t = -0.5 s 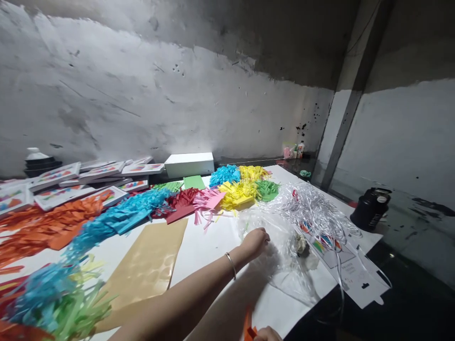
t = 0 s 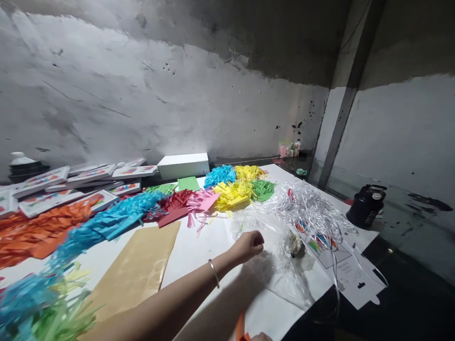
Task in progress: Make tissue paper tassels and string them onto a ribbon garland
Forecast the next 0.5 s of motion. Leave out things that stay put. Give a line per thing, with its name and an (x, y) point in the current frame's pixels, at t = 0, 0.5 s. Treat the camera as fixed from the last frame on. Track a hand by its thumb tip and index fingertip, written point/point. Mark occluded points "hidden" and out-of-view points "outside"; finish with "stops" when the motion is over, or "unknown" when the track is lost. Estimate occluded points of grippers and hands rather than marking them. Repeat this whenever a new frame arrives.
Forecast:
left hand: (268, 245)/(266, 245) outside

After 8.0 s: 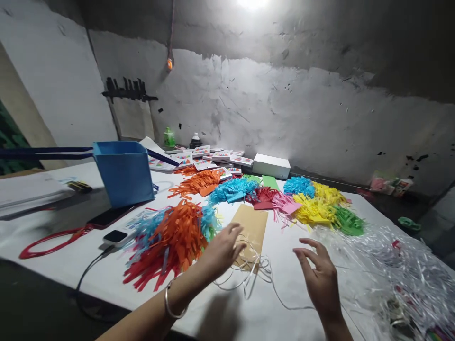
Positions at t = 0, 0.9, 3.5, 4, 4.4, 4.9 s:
thin white ribbon: (252, 270) (244, 257) hidden hidden (228, 264) (249, 287)
bunch of multicolored tassels: (174, 237) (174, 237) (210, 234) (212, 231) stops
left hand: (250, 250)/(252, 239) (240, 213)/(236, 218) (206, 224)/(210, 220) unknown
right hand: (298, 251)/(295, 252) (260, 265)/(254, 261) unknown

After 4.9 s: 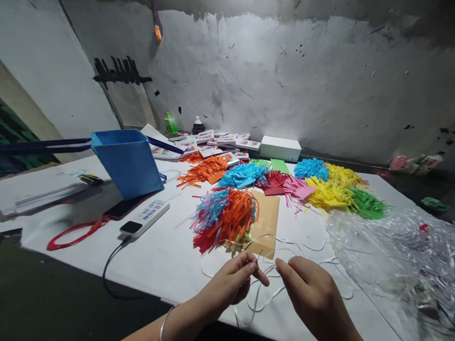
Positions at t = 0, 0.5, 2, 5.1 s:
thin white ribbon: (269, 279) (268, 276) (277, 270) hidden
bunch of multicolored tassels: (226, 220) (226, 220) (226, 220) (238, 217)
left hand: (262, 262)/(255, 268) (257, 275)/(254, 287) (273, 228)/(260, 239) (243, 218)/(246, 203)
right hand: (283, 271)/(277, 266) (280, 263)/(275, 266) (290, 206)/(287, 213) unknown

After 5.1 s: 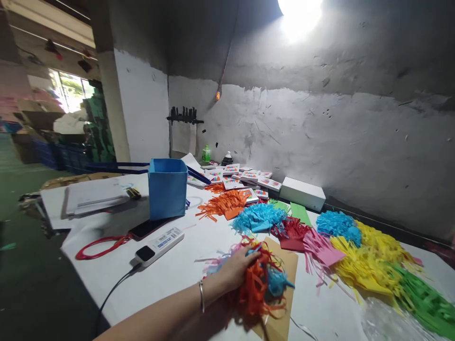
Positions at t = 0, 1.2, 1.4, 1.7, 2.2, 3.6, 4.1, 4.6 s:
bunch of multicolored tassels: (252, 277) (224, 273) stops
green tissue paper tassel: hidden (238, 250) outside outside outside outside stops
yellow tissue paper tassel: hidden (251, 262) (251, 262) (251, 262) (251, 262) (251, 262) (249, 262) outside
left hand: (256, 275)/(262, 256) (238, 237)/(240, 238) (262, 323)/(266, 330) outside outside (290, 328)/(291, 340) (285, 237)/(286, 234) outside/(282, 316)

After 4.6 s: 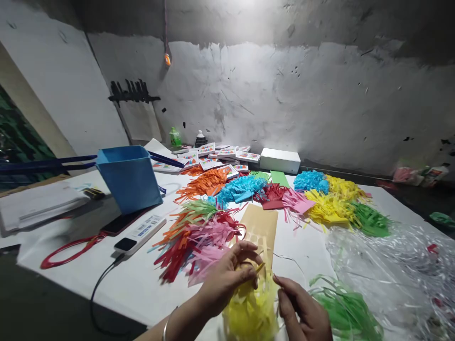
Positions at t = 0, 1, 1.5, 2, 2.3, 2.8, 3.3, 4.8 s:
thin white ribbon: (288, 270) (288, 270) (288, 270) (287, 270) (288, 271) (295, 314) (269, 297) (265, 300)
yellow tissue paper tassel: (255, 305) (251, 315) (251, 315) (250, 318) (253, 323) (280, 267) (300, 281) (299, 296)
yellow tissue paper tassel: (242, 311) (238, 326) (237, 326) (234, 329) (236, 332) (244, 304) (239, 277) (221, 230)
left hand: (258, 272)/(256, 256) (257, 269)/(255, 274) (258, 274)/(256, 277) (262, 282)/(258, 283) (265, 298)/(263, 297) outside (228, 243)/(234, 246) (246, 279)/(244, 287)
right hand: (279, 292)/(272, 280) (271, 291)/(261, 276) (273, 294)/(262, 282) (262, 292)/(257, 271) (265, 295)/(257, 273) (318, 269)/(318, 270) (333, 285)/(336, 287) (284, 292)/(280, 293)

